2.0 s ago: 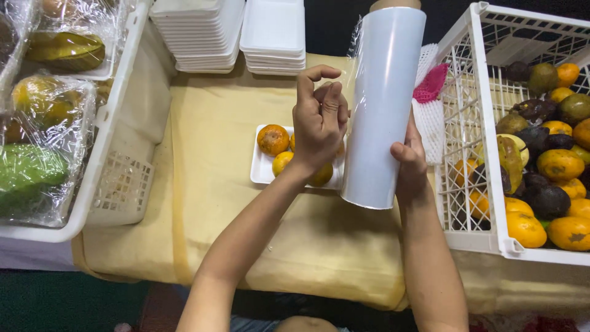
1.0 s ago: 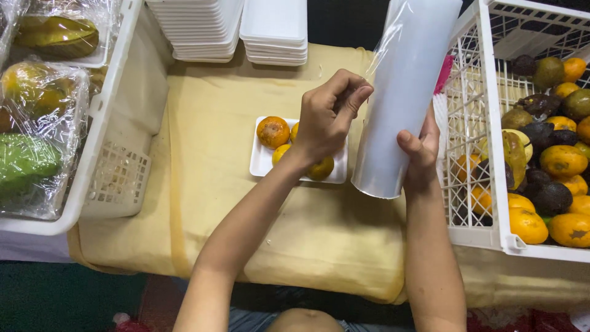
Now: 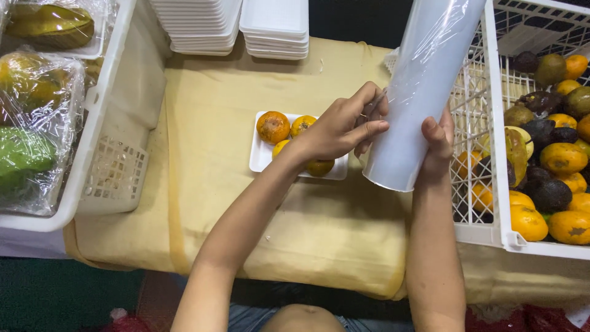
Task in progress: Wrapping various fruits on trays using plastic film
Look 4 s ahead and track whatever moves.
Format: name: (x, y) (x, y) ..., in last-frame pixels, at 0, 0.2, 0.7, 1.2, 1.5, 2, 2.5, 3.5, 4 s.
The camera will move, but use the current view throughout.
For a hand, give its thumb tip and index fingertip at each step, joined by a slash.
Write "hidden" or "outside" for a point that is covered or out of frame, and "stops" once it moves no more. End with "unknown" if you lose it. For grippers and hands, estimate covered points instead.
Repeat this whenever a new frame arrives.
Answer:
roll of plastic film: (424, 83) (432, 82) (430, 83) (436, 83) (429, 84) (419, 88) (418, 101) (398, 131) (396, 157)
left hand: (387, 124)/(384, 113) (394, 140)/(391, 114) (389, 148)/(389, 120) (390, 133)/(391, 124) (391, 130)/(382, 123) (376, 105)/(389, 81) (366, 95)/(375, 47) (297, 120)/(307, 79) (291, 138)/(303, 97)
right hand: (423, 116)/(420, 94) (431, 115)/(429, 84) (429, 109)/(421, 82) (437, 105)/(430, 77) (437, 111)/(443, 66) (424, 118)/(447, 66) (428, 117)/(418, 81) (386, 128)/(422, 84) (395, 147)/(407, 116)

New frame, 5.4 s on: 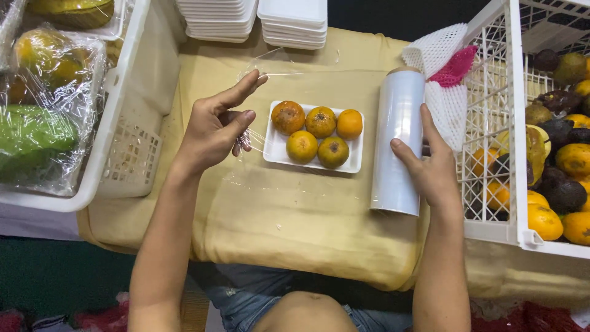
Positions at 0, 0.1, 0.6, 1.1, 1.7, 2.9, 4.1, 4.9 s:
roll of plastic film: (399, 142) (398, 141) (412, 146) (405, 145) (422, 137) (409, 143) (403, 141) (403, 141)
left hand: (249, 113)/(256, 72) (244, 111)/(251, 70) (248, 114)/(255, 73) (227, 111)/(231, 75) (228, 109)/(229, 72) (232, 131)/(231, 106) (301, 138)/(273, 105) (299, 123)/(279, 91)
right hand: (396, 140)/(426, 106) (392, 140)/(423, 105) (399, 145)/(421, 115) (405, 137)/(430, 106) (405, 134)/(433, 99) (404, 141)/(421, 109) (340, 144)/(372, 118) (340, 145)/(369, 117)

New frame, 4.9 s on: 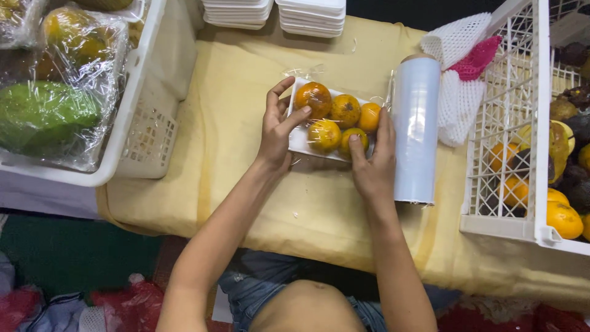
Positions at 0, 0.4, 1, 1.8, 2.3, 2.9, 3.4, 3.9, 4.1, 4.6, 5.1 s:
roll of plastic film: (416, 129) (416, 129) (416, 129) (416, 129) (416, 129) (417, 134) (413, 132) (365, 121) (354, 118) (338, 120) (313, 123)
white foam tray of oranges: (336, 121) (338, 122) (337, 122) (339, 122) (338, 128) (335, 120) (351, 116) (330, 101) (320, 99) (321, 102) (350, 103)
left hand: (312, 109)/(292, 77) (317, 112)/(288, 78) (314, 106)/(310, 82) (311, 103)/(314, 86) (323, 128)/(299, 86) (311, 119)/(292, 82) (326, 117)/(302, 75) (294, 103)/(272, 63) (282, 100)/(263, 61) (285, 103)/(263, 63) (306, 104)/(287, 66)
right hand: (352, 133)/(383, 106) (354, 133)/(385, 106) (353, 135)/(386, 108) (355, 137)/(388, 109) (359, 141)/(384, 111) (423, 145)/(443, 114) (414, 143)/(434, 111) (368, 129)/(379, 95) (358, 128)/(365, 99) (364, 132)/(367, 106) (382, 133)/(376, 110)

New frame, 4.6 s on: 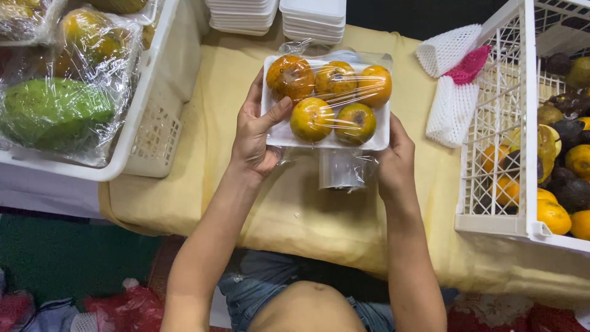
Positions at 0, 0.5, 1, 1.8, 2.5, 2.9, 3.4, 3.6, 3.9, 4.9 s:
roll of plastic film: (344, 118) (321, 121) (308, 119) (308, 119) (308, 119) (304, 117) (309, 116) (309, 116) (303, 116) (299, 113)
white foam tray of oranges: (327, 102) (355, 103) (368, 109) (365, 107) (372, 101) (368, 101) (373, 98) (376, 100) (375, 108) (398, 123)
left hand: (293, 102)/(272, 65) (313, 104)/(295, 69) (333, 110)/(301, 60) (304, 108)/(311, 70) (317, 118)/(308, 96) (309, 142)/(326, 133) (331, 153)/(331, 131) (330, 154)/(335, 142) (319, 145)/(312, 127) (306, 156)/(314, 133)
right hand: (366, 132)/(369, 108) (383, 133)/(377, 112) (462, 106)/(423, 79) (401, 104)/(433, 71) (409, 104)/(433, 71) (412, 100)/(440, 67) (414, 98)/(439, 69) (416, 101)/(440, 73) (415, 109)/(435, 80) (434, 120)/(449, 94)

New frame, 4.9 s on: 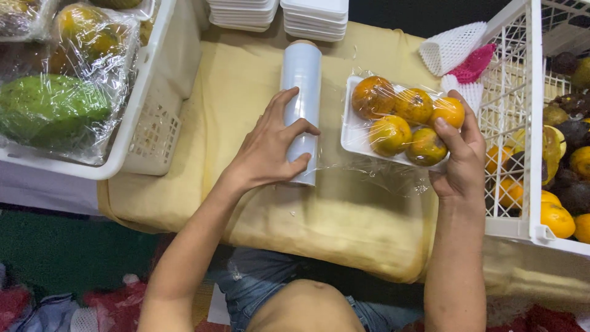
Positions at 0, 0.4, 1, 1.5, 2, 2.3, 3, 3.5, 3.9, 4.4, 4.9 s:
roll of plastic film: (300, 113) (306, 112) (315, 113) (318, 113) (320, 113) (320, 112) (320, 113) (320, 112) (317, 112) (316, 112) (295, 114)
white foam tray of oranges: (400, 123) (392, 136) (384, 142) stops
left hand: (306, 155)/(315, 132) (313, 142)/(328, 121) (327, 145)/(339, 126) (334, 146)/(343, 129) (334, 144)/(343, 132) (337, 144)/(341, 134) (339, 139)/(341, 134) (338, 138)/(342, 134) (332, 140)/(341, 133) (335, 150)/(330, 112) (310, 136)/(278, 87)
right hand: (438, 121)/(453, 94) (426, 131)/(442, 107) (367, 167)/(366, 150) (337, 178)/(341, 175) (331, 186)/(342, 187) (331, 190)/(335, 180) (319, 188)/(323, 186) (325, 186)/(322, 197) (355, 192)/(348, 196) (411, 146)/(443, 133) (402, 147)/(437, 136)

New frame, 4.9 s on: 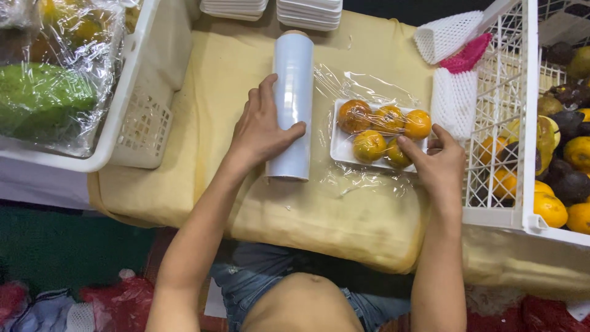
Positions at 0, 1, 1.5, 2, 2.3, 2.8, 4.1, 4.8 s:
roll of plastic film: (290, 106) (262, 69) (308, 67) (329, 71) (350, 76) (393, 100) (413, 103) (420, 102)
white foam tray of oranges: (380, 135) (321, 122) (300, 114) stops
left hand: (306, 129)/(273, 79) (266, 71)/(244, 22) (313, 68)/(294, 27) (292, 76)/(298, 53) (310, 113)/(304, 75) (317, 122)/(310, 83) (315, 125)/(311, 84) (377, 106)/(385, 101)
right hand: (399, 140)/(434, 129) (343, 119)/(376, 96) (329, 101)/(347, 87) (327, 65)/(332, 37) (352, 69)/(376, 39) (385, 99)/(407, 63) (411, 102)/(407, 82) (401, 118)/(398, 103)

